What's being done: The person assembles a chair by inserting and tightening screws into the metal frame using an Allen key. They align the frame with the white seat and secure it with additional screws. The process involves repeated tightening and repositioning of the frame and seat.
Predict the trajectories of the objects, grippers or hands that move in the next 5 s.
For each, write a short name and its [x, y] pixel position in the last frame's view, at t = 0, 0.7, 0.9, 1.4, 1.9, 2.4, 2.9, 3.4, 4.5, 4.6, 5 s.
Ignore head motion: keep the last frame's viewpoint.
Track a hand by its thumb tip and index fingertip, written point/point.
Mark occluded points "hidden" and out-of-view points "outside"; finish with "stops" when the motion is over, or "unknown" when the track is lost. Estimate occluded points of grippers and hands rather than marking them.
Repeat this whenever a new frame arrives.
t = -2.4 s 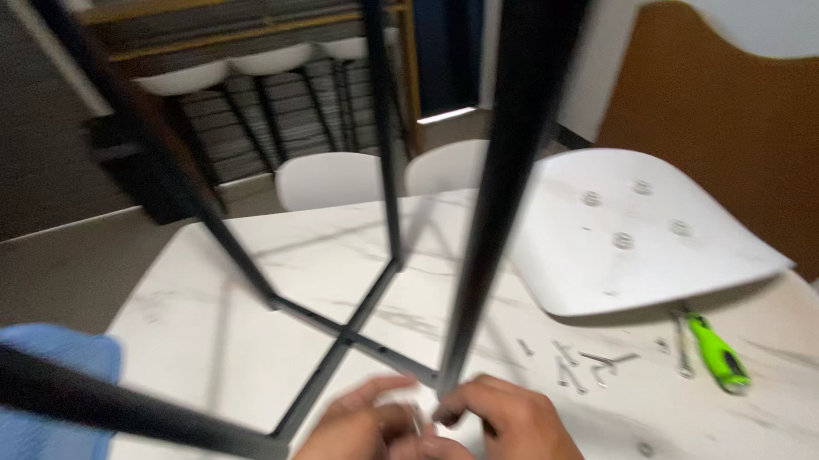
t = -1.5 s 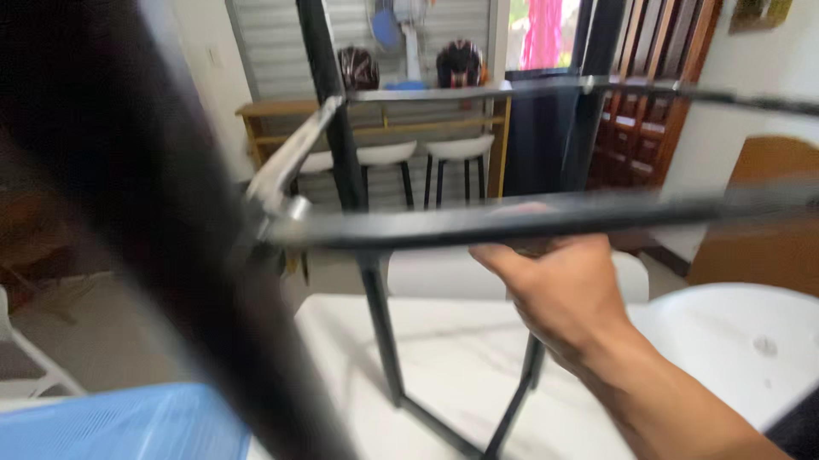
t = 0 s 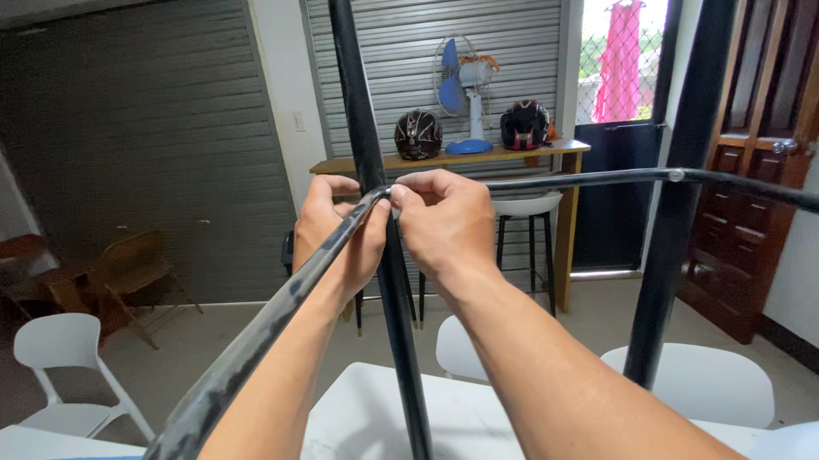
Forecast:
black metal chair frame: [537, 181] [534, 183] [537, 185] [568, 177] [568, 177] [568, 177] [568, 177] [568, 177] [568, 177] [543, 179] [557, 174]
small silver Allen key: hidden hidden hidden hidden [432, 211] [423, 186] [417, 186] [420, 195] [407, 185] stops
left hand: [383, 202]/[351, 186] [384, 204]/[354, 189] [386, 208]/[355, 188] [442, 254]/[450, 276] [414, 201]/[420, 216] [411, 180]/[417, 192] [407, 179]/[415, 193] [407, 177]/[423, 186] [402, 196]/[411, 203] [394, 204]/[401, 207] [389, 204]/[378, 195]
right hand: [398, 189]/[400, 186] [388, 182]/[403, 198] [392, 170]/[408, 202] [463, 226]/[436, 205] [445, 216]/[438, 199] [434, 190]/[433, 181] [437, 198]/[431, 186] [431, 197]/[423, 178] [413, 177]/[412, 193] [418, 181]/[408, 198] [407, 198]/[415, 191]

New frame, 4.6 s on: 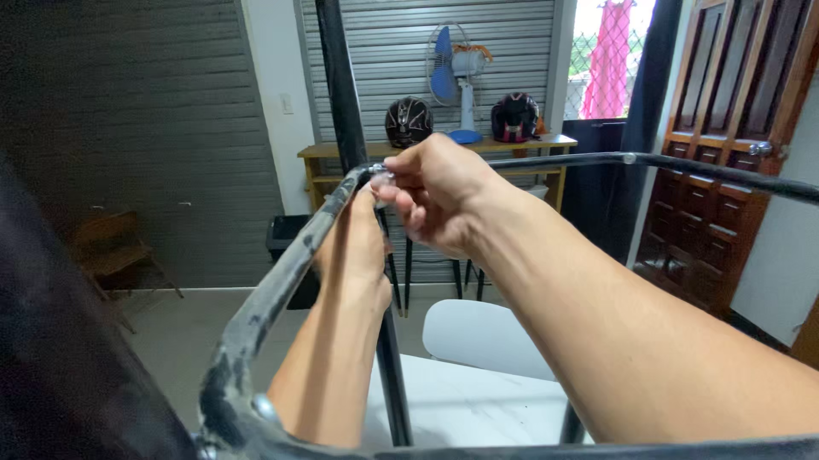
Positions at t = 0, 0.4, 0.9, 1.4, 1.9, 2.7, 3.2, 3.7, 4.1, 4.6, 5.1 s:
left hand: [367, 186]/[375, 189] [362, 187]/[352, 177] [363, 187]/[353, 183] [365, 189]/[356, 184] [367, 189]/[358, 185] [368, 186]/[360, 183] [365, 182]/[361, 182] [373, 185]/[368, 182] [374, 186]/[370, 182] stops
right hand: [392, 164]/[382, 180] [380, 179]/[388, 173] [389, 173]/[399, 164] [392, 171]/[396, 186] [389, 149]/[387, 165] [384, 191]/[384, 161] [385, 143]/[384, 154] [389, 169]/[401, 166] [384, 164]/[391, 166] [396, 150]/[391, 161] [393, 151]/[387, 171]

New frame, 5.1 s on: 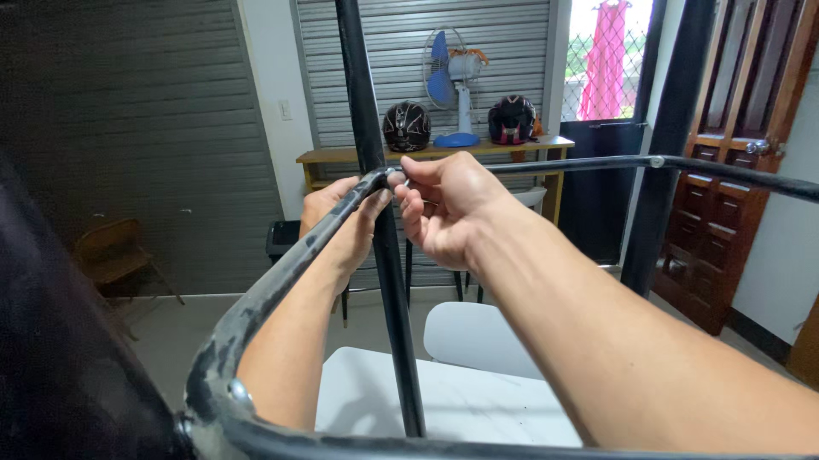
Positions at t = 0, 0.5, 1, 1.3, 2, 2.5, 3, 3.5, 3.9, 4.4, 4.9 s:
right hand: [405, 157]/[400, 176] [401, 169]/[414, 169] [416, 173]/[432, 178] [406, 157]/[409, 186] [426, 169]/[432, 182] [411, 163]/[397, 183] [418, 151]/[411, 165] [413, 162]/[411, 172] [421, 162]/[407, 166] [424, 160]/[413, 165] [426, 144]/[418, 150]

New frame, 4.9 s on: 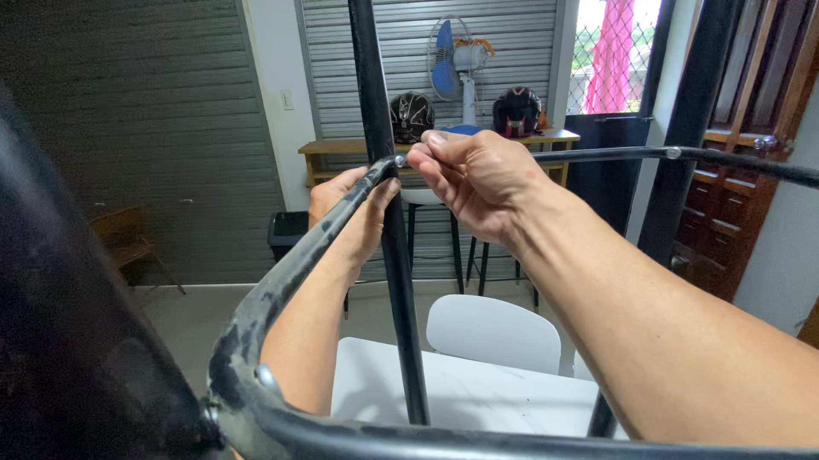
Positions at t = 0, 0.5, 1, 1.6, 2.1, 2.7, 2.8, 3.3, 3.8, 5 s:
black metal chair frame: [548, 156] [544, 156] [542, 157] [540, 157] [541, 161] [540, 157] [546, 154] [540, 153] [542, 155] [521, 162]
small silver Allen key: [412, 160] [410, 161] hidden hidden [415, 163] [416, 164] [420, 163] [420, 157] [423, 154] [432, 163]
silver screw: [399, 160] [400, 161] [400, 162] [393, 156] [401, 165] [405, 159] [410, 158] [404, 154] [413, 153] [245, 389]
right hand: [434, 135]/[426, 142] [419, 162]/[416, 161] [418, 159]/[425, 164] [402, 136]/[425, 166] [430, 143]/[443, 182] [396, 165]/[420, 167] [396, 184]/[428, 168] [434, 128]/[422, 152] [426, 159]/[436, 172] [461, 158]/[431, 191]

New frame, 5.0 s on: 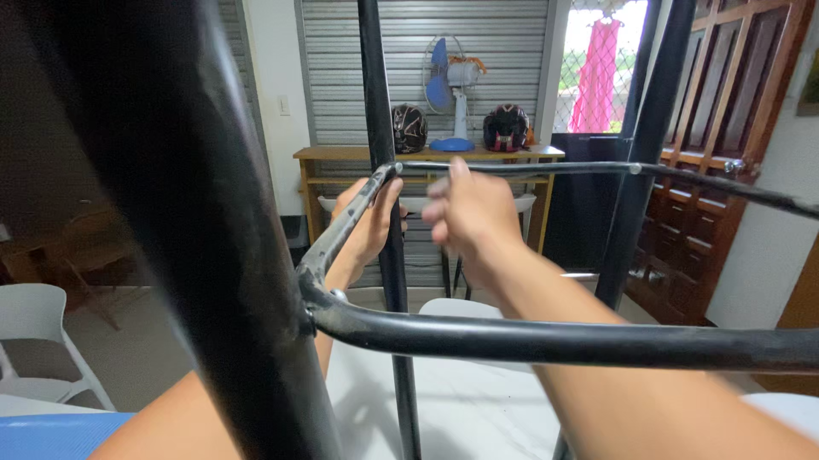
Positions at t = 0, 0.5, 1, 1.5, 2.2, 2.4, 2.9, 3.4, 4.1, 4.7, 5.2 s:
black metal chair frame: [514, 169] [472, 269] [522, 266] [542, 158] [536, 157] [532, 154] [538, 155] [545, 155] [539, 156] [537, 154] [549, 158]
small silver Allen key: [429, 167] [565, 400] [530, 325] [484, 228] [409, 186] [405, 175] [401, 159] [420, 161] [419, 158] [419, 156] [408, 160]
silver screw: [635, 169] [635, 169] [635, 169] [635, 169] [635, 169] [635, 169] [394, 156] hidden hidden hidden hidden
left hand: [396, 184]/[394, 192] [308, 188]/[295, 206] [250, 282]/[228, 285] [232, 330]/[227, 290] [408, 171]/[405, 194] [395, 171]/[393, 190] [396, 175]/[385, 152] [406, 170]/[407, 157] [413, 179]/[405, 157] [394, 170]/[396, 156] [401, 170]/[402, 157]
right hand: [457, 164]/[428, 195] [592, 409]/[578, 423] [548, 376]/[538, 398] [498, 241]/[488, 266] [414, 182]/[416, 184] [409, 173]/[416, 176] [404, 160]/[408, 154] [424, 146]/[419, 181] [418, 165]/[412, 157] [423, 132]/[405, 187] [411, 167]/[425, 165]

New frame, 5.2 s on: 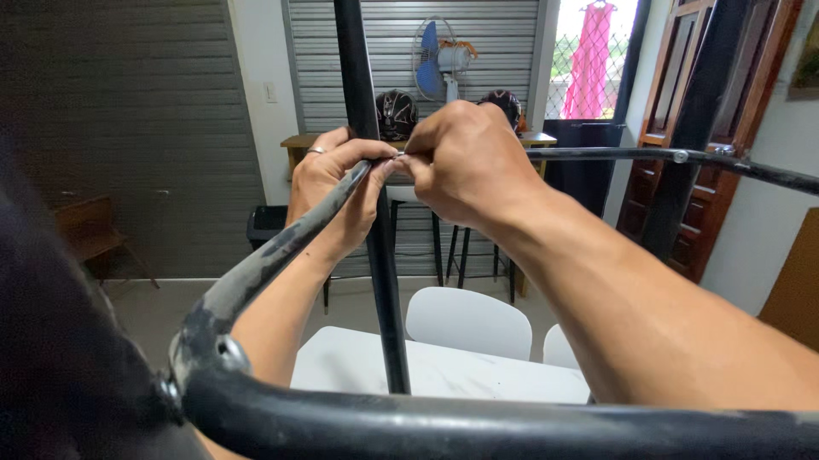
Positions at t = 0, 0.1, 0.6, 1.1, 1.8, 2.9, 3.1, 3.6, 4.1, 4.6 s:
small silver Allen key: [399, 155] [399, 154] [397, 153] [409, 152] hidden hidden [416, 153] [423, 158] [418, 156] [412, 155]
left hand: [392, 164]/[393, 151] [392, 164]/[391, 151] [389, 159]/[387, 148] [397, 156]/[406, 166] [395, 148]/[394, 180] [393, 147]/[396, 172] [397, 148]/[395, 177] [398, 150]/[409, 150] [398, 151]/[406, 160] [394, 152]/[403, 155]
right hand: [403, 161]/[416, 160] [403, 147]/[417, 161] [407, 139]/[396, 163] [406, 155]/[402, 145] [416, 158]/[434, 162] [410, 143]/[415, 147] [403, 138]/[417, 159] [442, 162]/[434, 176] [422, 124]/[437, 158] [411, 169]/[414, 163]

